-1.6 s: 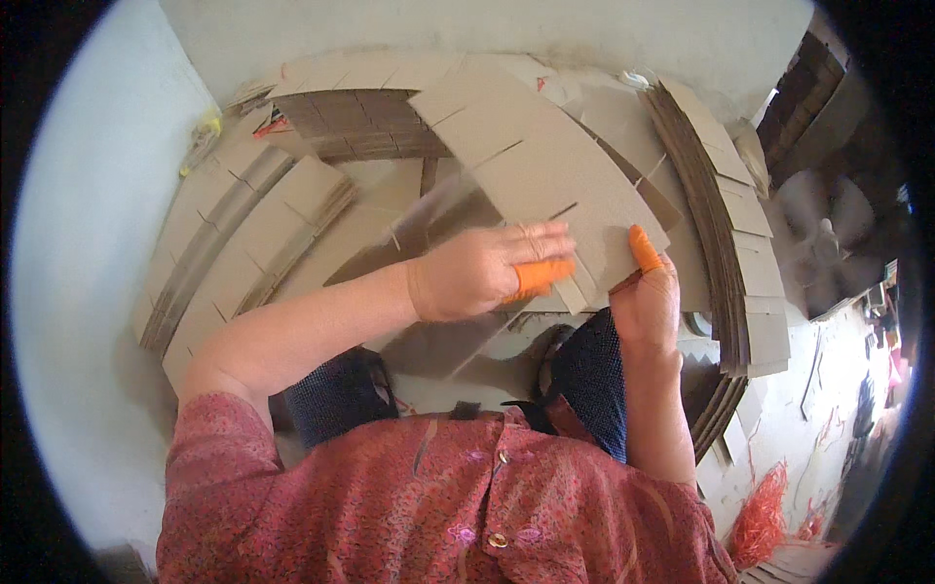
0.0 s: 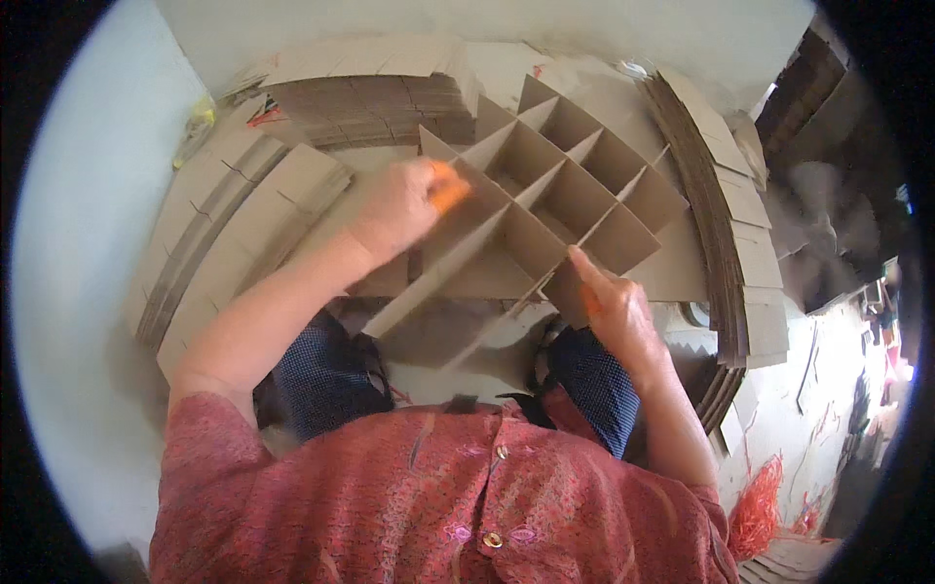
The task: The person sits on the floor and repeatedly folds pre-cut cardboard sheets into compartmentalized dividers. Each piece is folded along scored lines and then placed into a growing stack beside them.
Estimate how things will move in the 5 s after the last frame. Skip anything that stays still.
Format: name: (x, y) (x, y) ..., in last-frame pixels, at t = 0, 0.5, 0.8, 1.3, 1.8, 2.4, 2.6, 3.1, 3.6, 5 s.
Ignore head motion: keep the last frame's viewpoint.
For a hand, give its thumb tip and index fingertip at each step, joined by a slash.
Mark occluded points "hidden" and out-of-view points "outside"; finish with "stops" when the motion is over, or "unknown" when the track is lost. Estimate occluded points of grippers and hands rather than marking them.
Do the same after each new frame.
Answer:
cardboard divider grid: (548, 204) (538, 181) (541, 181) (541, 181) (541, 181) (507, 209) (549, 216) (667, 212) (736, 208) hidden
stack of folded cardboard dividers: (733, 216) (733, 216) (733, 216) (733, 216) (733, 216) (733, 216) (733, 216) (733, 216) (722, 219) (672, 220)
short slotted cardboard strip: (519, 226) (519, 196) (508, 211) (508, 211) (508, 211) (508, 211) hidden hidden hidden hidden
short slotted cardboard strip: (358, 58) (358, 55) (430, 107) (453, 214) (445, 244) (445, 266) (505, 303) hidden hidden hidden
left hand: (458, 193)/(449, 182) (406, 65)/(403, 62) (467, 173)/(485, 150) (352, 137)/(347, 122) (364, 184)/(360, 176) (353, 201)/(384, 204) (458, 235)/(485, 227) (472, 288)/(484, 285) (443, 235)/(449, 222) (579, 246)/(573, 228)
right hand: (593, 291)/(576, 248) (599, 252)/(597, 218) (585, 219)/(563, 213) (569, 295)/(571, 280) (540, 305)/(541, 300) (614, 249)/(632, 225) (535, 287)/(584, 237) (704, 265)/(705, 226) (731, 268)/(740, 249) (708, 230)/(745, 213)

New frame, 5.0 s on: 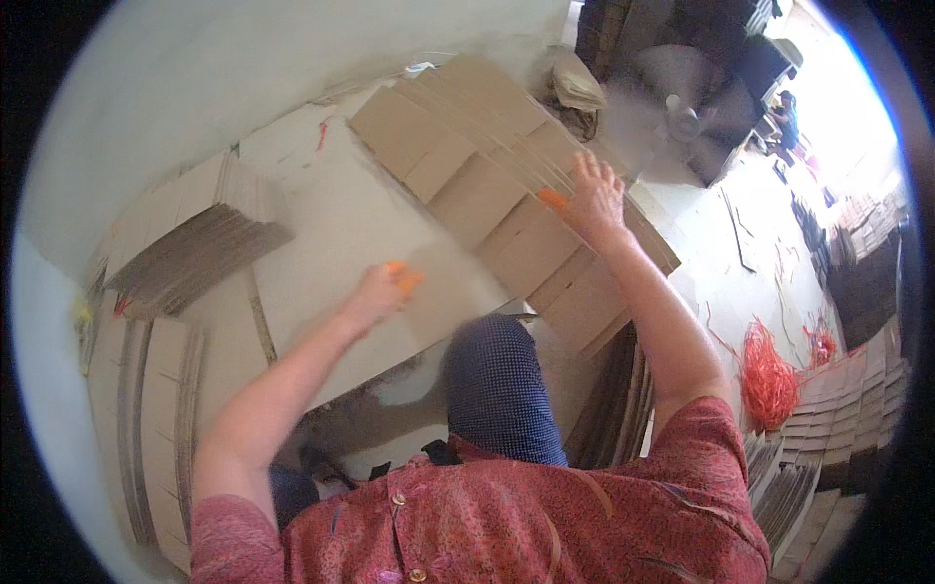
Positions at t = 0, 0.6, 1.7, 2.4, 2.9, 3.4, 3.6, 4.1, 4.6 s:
stack of folded cardboard dividers: (504, 204) (512, 207) (495, 207) (511, 203) (504, 217) (513, 232) (540, 220) (554, 222) (576, 198)
left hand: (417, 287)/(409, 269) (496, 271)/(462, 244) (489, 284)/(452, 245) (508, 250)/(467, 229) (484, 260)/(450, 250) (499, 256)/(451, 215) (526, 236)/(488, 187) (522, 228)/(479, 220) (538, 186)/(505, 184)
right hand: (543, 194)/(578, 154) (583, 167)/(599, 184) (546, 185)/(556, 181) (589, 219)/(595, 190) (572, 235)/(584, 201) (582, 232)/(562, 219) (621, 251)/(594, 248) (658, 318)/(627, 307) (630, 312)/(610, 299)

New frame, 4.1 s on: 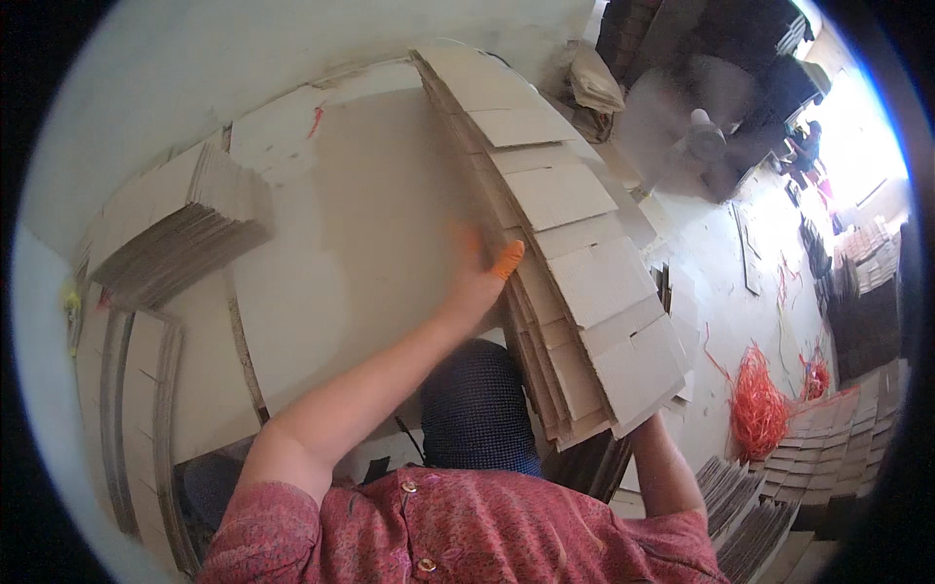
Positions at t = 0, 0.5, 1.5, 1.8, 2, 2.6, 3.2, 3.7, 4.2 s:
stack of folded cardboard dividers: (555, 241) (583, 214) (573, 172) stops
short slotted cardboard strip: (146, 201) (146, 201) (133, 213) (126, 215) (110, 235) (277, 346) (186, 355) (228, 372) (243, 393)
long slotted cardboard strip: (146, 409) (146, 409) hidden hidden hidden (146, 445) (179, 480) (268, 501) (267, 496)
left hand: (519, 248)/(473, 229) (541, 199)/(505, 190) (182, 195)/(181, 186) (168, 193)/(170, 189) (154, 206)/(160, 193) (164, 405)/(141, 396) (187, 396)/(180, 377) (272, 434)/(274, 419) (265, 441)/(268, 406)
right hand: (656, 350)/(625, 332) (627, 337)/(608, 320) (579, 366)/(568, 357) (553, 348)/(544, 338) (446, 358)/(426, 345) (383, 390)/(381, 381) (325, 413)/(330, 404) (334, 401)/(342, 391) (336, 419)/(339, 394)

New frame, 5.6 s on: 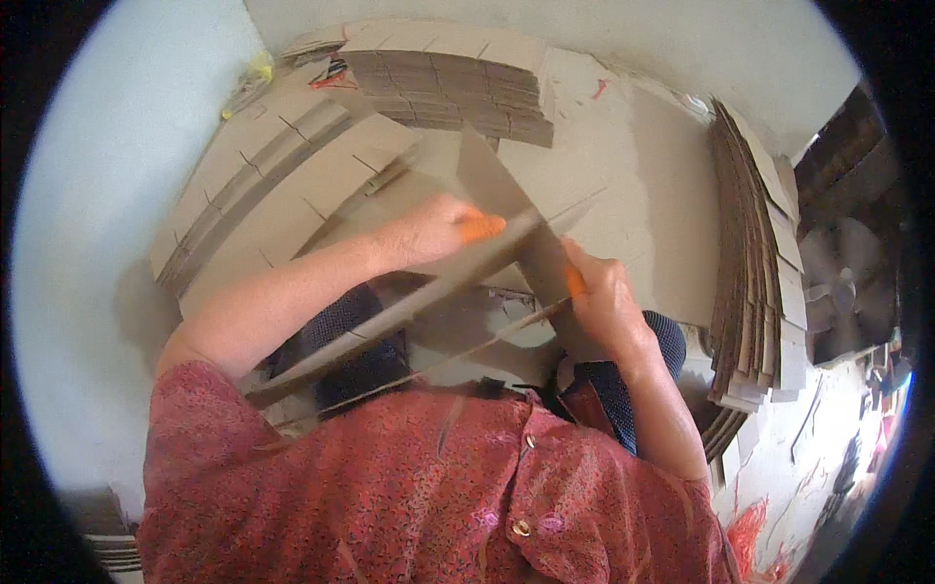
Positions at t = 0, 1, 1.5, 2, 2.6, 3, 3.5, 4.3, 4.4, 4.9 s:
short slotted cardboard strip: (529, 234) (539, 195) (592, 203) (649, 188) (668, 200) stops
long slotted cardboard strip: (409, 307) (576, 241) stops
long slotted cardboard strip: (285, 204) (315, 267) (579, 206) (579, 206) (579, 206) (579, 206) (579, 206) (579, 206) (579, 206) (528, 226)
short slotted cardboard strip: (446, 41) (446, 41) (446, 41) (447, 39) (446, 42) (430, 36) (589, 123) (734, 241) (754, 234) (705, 182)
left hand: (501, 234)/(476, 242) (425, 161)/(411, 164) (505, 143)/(489, 144) (505, 75)/(501, 65) (480, 69)/(484, 63) (460, 39)/(459, 39) (538, 204)/(572, 175) (550, 309)/(567, 271) (512, 264)/(516, 225) (448, 264)/(452, 247)
right hand: (571, 270)/(561, 238) (591, 263)/(588, 218) (625, 232)/(626, 199) (675, 188)/(685, 168) (747, 567)/(790, 569) unknown

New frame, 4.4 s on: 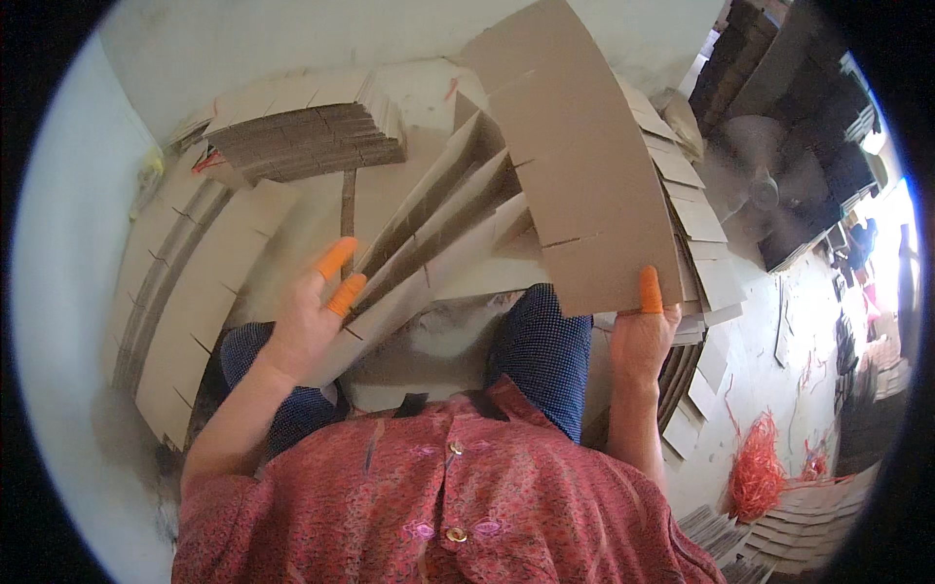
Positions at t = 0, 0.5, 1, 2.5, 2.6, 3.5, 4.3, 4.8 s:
long slotted cardboard strip: (427, 285) (427, 285) (427, 285) (421, 308) (422, 307) (404, 293) stops
long slotted cardboard strip: (405, 219) (378, 243) (353, 248) (337, 212) stops
short slotted cardboard strip: (584, 168) (516, 141) (485, 160) (474, 191) (478, 191) (477, 224) (474, 177) (469, 172)
left hand: (361, 283)/(355, 248) (317, 300)/(320, 283) (290, 296)/(291, 282) (470, 283)/(471, 255) (472, 282)/(474, 253) (430, 220)/(421, 210) (326, 99)/(326, 97) (298, 77)/(299, 76)
right hand: (639, 281)/(646, 261) (602, 239)/(600, 230) (580, 226)/(580, 226) (549, 257)/(549, 254) (549, 261)/(550, 258) (552, 279)/(535, 236) (538, 214)/(543, 180) (486, 233)/(483, 209)

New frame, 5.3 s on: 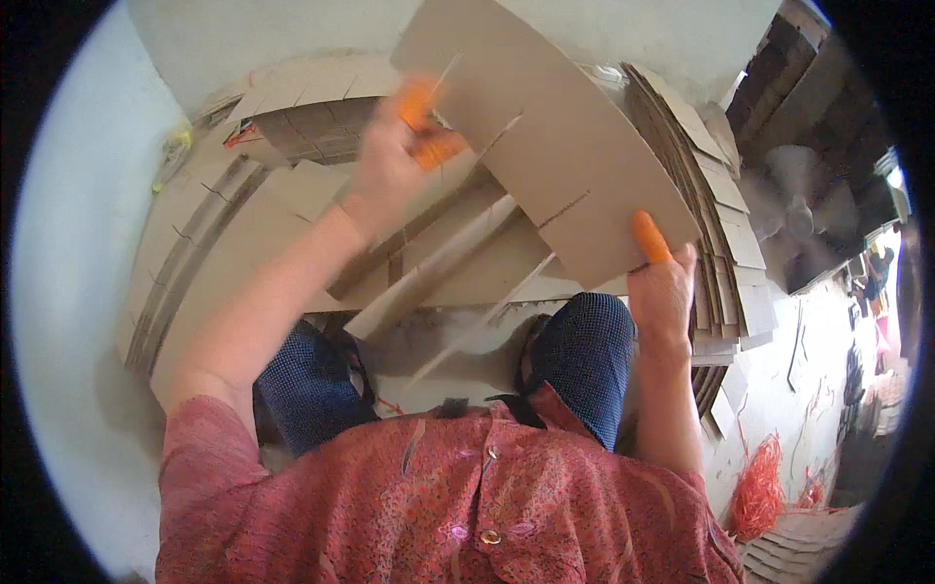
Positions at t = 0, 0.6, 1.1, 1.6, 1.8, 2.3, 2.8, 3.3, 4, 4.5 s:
long slotted cardboard strip: (402, 234) (402, 234) (393, 237) (388, 239) (387, 246) (402, 247) (403, 203) stops
short slotted cardboard strip: (548, 139) (506, 196) (494, 221) (494, 211) (494, 208) (504, 211) (517, 203) (542, 211) (582, 225) (582, 225)
short slotted cardboard strip: (314, 83) (314, 83) (314, 83) (314, 83) (314, 83) (314, 83) (323, 80) (444, 125) (466, 191) (462, 226)
left hand: (457, 147)/(447, 101) (405, 136)/(400, 130) (423, 183)/(417, 165) (418, 168)/(407, 161) (419, 193)/(423, 172) (423, 199)/(435, 172) (371, 106)/(364, 76) (433, 185)/(463, 158) (348, 229)/(349, 217) (353, 232)/(357, 225)
right hand: (631, 225)/(630, 206) (592, 275)/(589, 267) (572, 305)/(592, 249) (583, 280)/(568, 230) (589, 280)/(572, 229) (590, 285)/(572, 235) (586, 254)/(569, 213) (579, 197)/(551, 189) (589, 287)/(590, 280) (569, 300)/(569, 293)

